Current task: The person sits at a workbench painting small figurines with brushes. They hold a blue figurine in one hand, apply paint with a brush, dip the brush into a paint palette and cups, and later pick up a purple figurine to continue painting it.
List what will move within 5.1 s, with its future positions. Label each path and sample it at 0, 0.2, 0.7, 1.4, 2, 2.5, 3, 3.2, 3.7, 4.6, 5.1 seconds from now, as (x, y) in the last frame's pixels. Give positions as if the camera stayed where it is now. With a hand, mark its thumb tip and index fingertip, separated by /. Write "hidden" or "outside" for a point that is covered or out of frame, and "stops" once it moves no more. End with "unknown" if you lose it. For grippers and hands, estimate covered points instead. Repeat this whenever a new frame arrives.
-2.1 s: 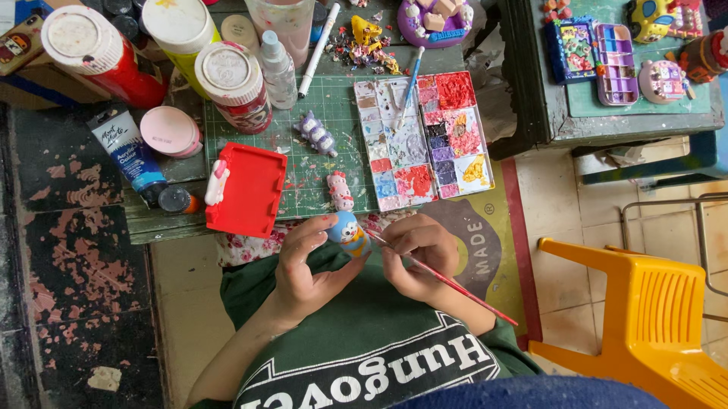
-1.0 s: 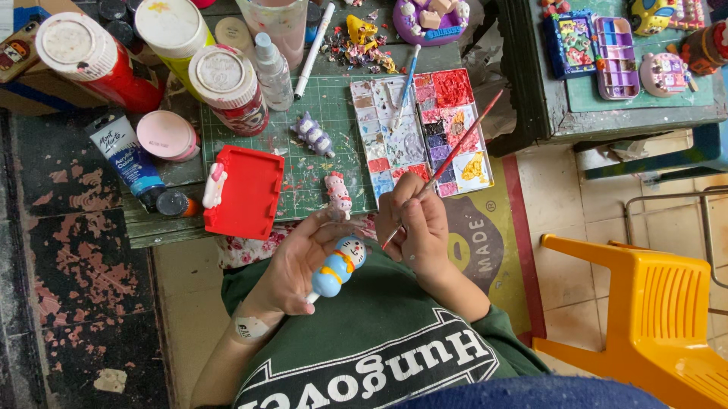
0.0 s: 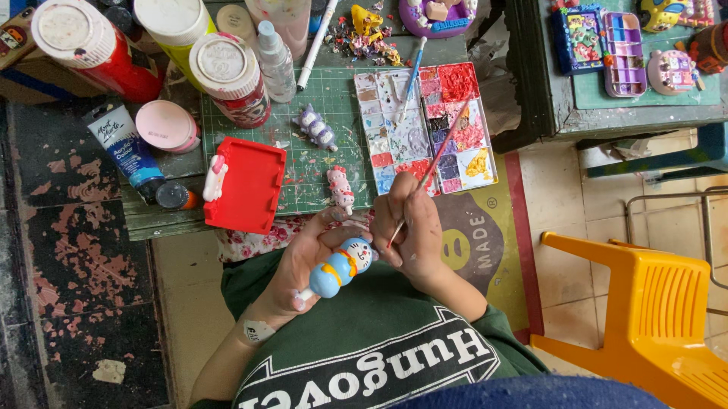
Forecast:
long red paintbrush: (430, 172) (451, 201) (478, 227) (482, 230) (480, 231) (480, 231) (480, 229) (480, 233) (466, 231) (483, 250) (480, 240)
left hand: (305, 299)/(343, 215) (313, 304)/(344, 217) (316, 305)/(342, 219) (318, 303)/(344, 218) (316, 304)/(342, 218) (318, 304)/(343, 220) (318, 304)/(344, 221) (316, 306)/(342, 221) (335, 313)/(339, 221) (340, 323)/(332, 221) (340, 327)/(336, 218)
right hand: (419, 198)/(401, 218) (409, 232)/(394, 235) (401, 245)/(394, 241) (403, 245)/(392, 239) (401, 246)/(390, 240) (401, 246)/(391, 242) (409, 248)/(396, 240) (405, 250)/(394, 242) (427, 244)/(411, 234) (412, 258)/(401, 248) (411, 255)/(403, 248)

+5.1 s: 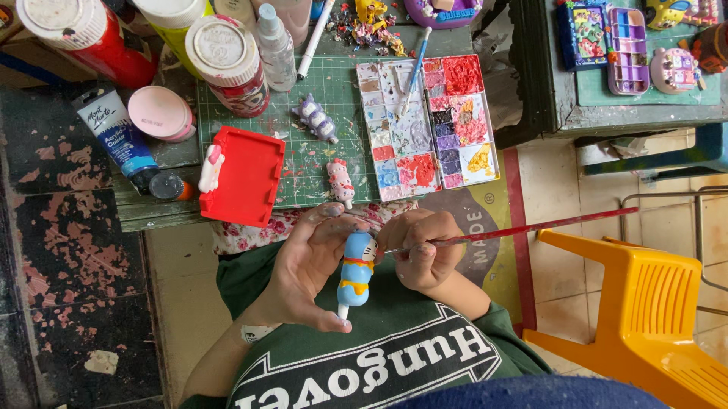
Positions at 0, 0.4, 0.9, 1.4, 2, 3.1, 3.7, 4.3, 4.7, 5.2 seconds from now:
blue cat figurine with orange bands: (357, 269) (358, 268) (357, 270) (350, 269) (335, 272) (339, 272) (340, 271) (339, 272) (338, 269) (354, 234)
long red paintbrush: (507, 232) (510, 230) (508, 230) (499, 214) (495, 228) (503, 242) (502, 239) (501, 236) (502, 235) (487, 181)
left hand: (345, 329)/(340, 206) (344, 327)/(341, 206) (344, 330)/(341, 208) (327, 323)/(339, 202) (281, 288)/(343, 214) (293, 292)/(343, 216) (292, 292)/(344, 216) (294, 290)/(344, 214) (296, 286)/(344, 211) (367, 265)/(327, 230)
right hand: (427, 248)/(416, 240) (429, 245)/(418, 238) (427, 246)/(416, 239) (448, 240)/(428, 231) (415, 255)/(401, 253) (405, 254)/(395, 256) unknown

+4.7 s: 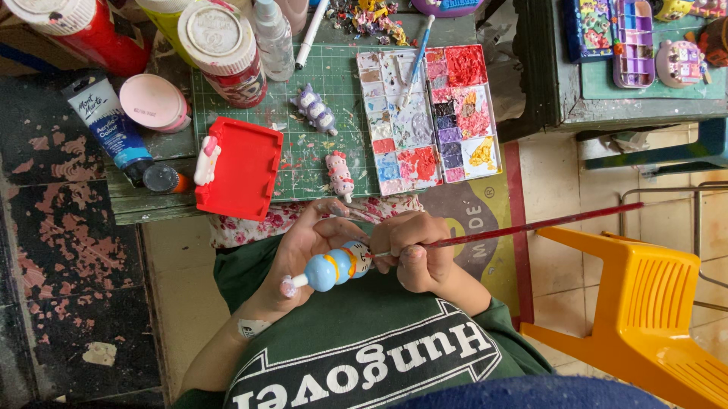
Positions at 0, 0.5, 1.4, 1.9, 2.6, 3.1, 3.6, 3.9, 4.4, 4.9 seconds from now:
blue cat figurine with orange bands: (338, 266) (354, 230) (346, 246) (342, 247) stops
long red paintbrush: (506, 232) (490, 176) (498, 236) (478, 214) (505, 265) (498, 261) (496, 266) stops
left hand: (295, 284)/(344, 207) (367, 261)/(326, 227) (356, 252)/(334, 278) (358, 250)/(328, 277) (345, 257)/(335, 288) (345, 254)/(341, 288) (347, 258)/(342, 293) (351, 258)/(344, 297) (352, 259)/(344, 297) (358, 259)/(345, 296)
right hand: (415, 250)/(402, 249) (474, 181)/(449, 191) (443, 251)/(424, 235) (435, 234)/(415, 227) (412, 265)/(404, 257) (430, 267)/(416, 245) (413, 275)/(403, 252) (407, 275)/(396, 262) (404, 270)/(396, 252) (403, 269)/(395, 251)

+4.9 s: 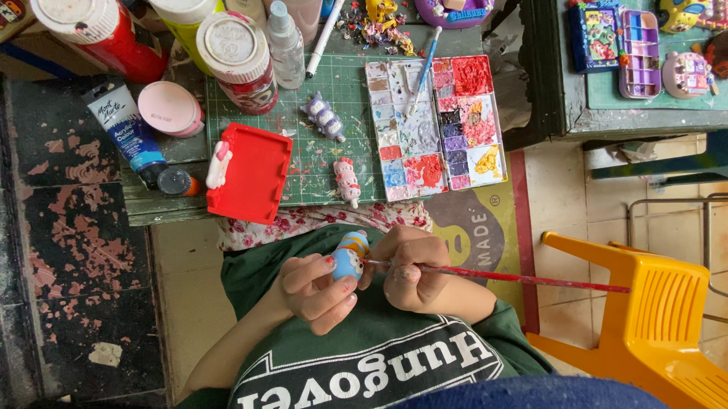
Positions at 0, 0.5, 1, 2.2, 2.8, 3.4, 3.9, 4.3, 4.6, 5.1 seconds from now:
blue cat figurine with orange bands: (349, 256) (349, 256) (349, 255) (337, 242) (341, 239) (340, 242) (340, 242) (341, 240) (340, 241) (337, 234)
long red paintbrush: (496, 276) (495, 271) (493, 270) (505, 249) (488, 266) (483, 272) (482, 270) (483, 267) (482, 267) (490, 235)
left hand: (363, 263)/(349, 299) (363, 264)/(347, 299) (359, 262)/(347, 297) (362, 250)/(318, 272) (363, 256)/(321, 268) (365, 255)/(321, 270) (364, 255)/(322, 271) (362, 253)/(324, 268) (363, 251)/(323, 269) (365, 253)/(304, 253)
right hand: (407, 273)/(400, 256) (408, 272)/(401, 254) (411, 272)/(400, 259) (444, 258)/(426, 242) (396, 260)/(395, 250) (387, 254)/(388, 245) (387, 254)/(386, 245) (387, 251)/(386, 242) (390, 250)/(388, 242) (440, 248)/(427, 236)

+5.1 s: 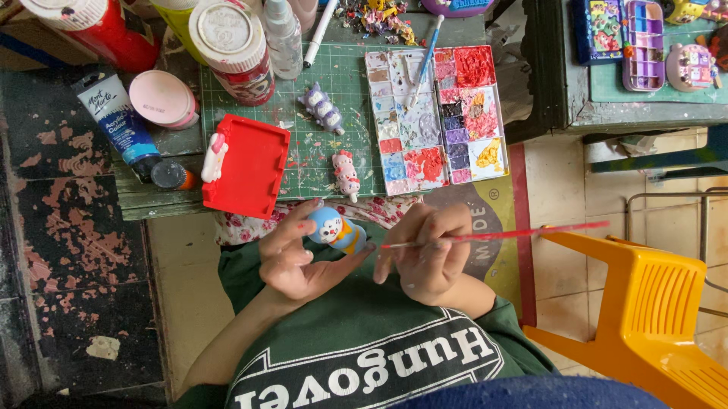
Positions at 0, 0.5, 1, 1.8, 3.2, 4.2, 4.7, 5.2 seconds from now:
blue cat figurine with orange bands: (337, 231) (329, 217) (326, 218) (319, 240) (298, 199) (230, 181) (247, 170) (259, 185)
long red paintbrush: (495, 235) (465, 175) (441, 174) (447, 190) (478, 207) (473, 181) (482, 162) (486, 165)
left hand: (365, 250)/(303, 251) (361, 241)/(291, 219) (357, 245)/(288, 225) (252, 238)/(336, 194) (252, 196)/(300, 176) (179, 179)/(227, 150) (197, 179)/(241, 147) (238, 213)/(234, 155)
right hand: (443, 248)/(429, 234) (472, 169)/(445, 185) (455, 165)/(441, 189) (422, 213)/(399, 223) (427, 200)/(429, 197) (426, 153)/(432, 151) (431, 145)/(435, 142) (435, 145)/(439, 143)

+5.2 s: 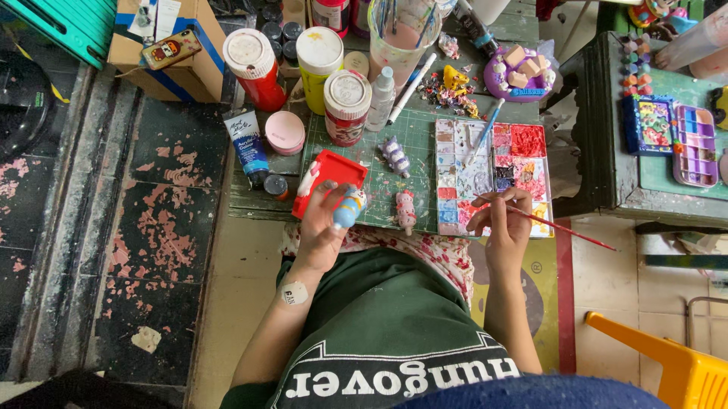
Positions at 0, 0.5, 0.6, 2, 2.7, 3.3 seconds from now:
blue cat figurine with orange bands: (349, 209) (371, 210) (373, 211) (369, 219) (358, 221) (364, 223)
left hand: (332, 227)/(333, 184) (387, 249)/(348, 189) (387, 248)/(346, 192) (385, 237)/(342, 221) (379, 253)/(329, 215) (382, 244)/(337, 224)

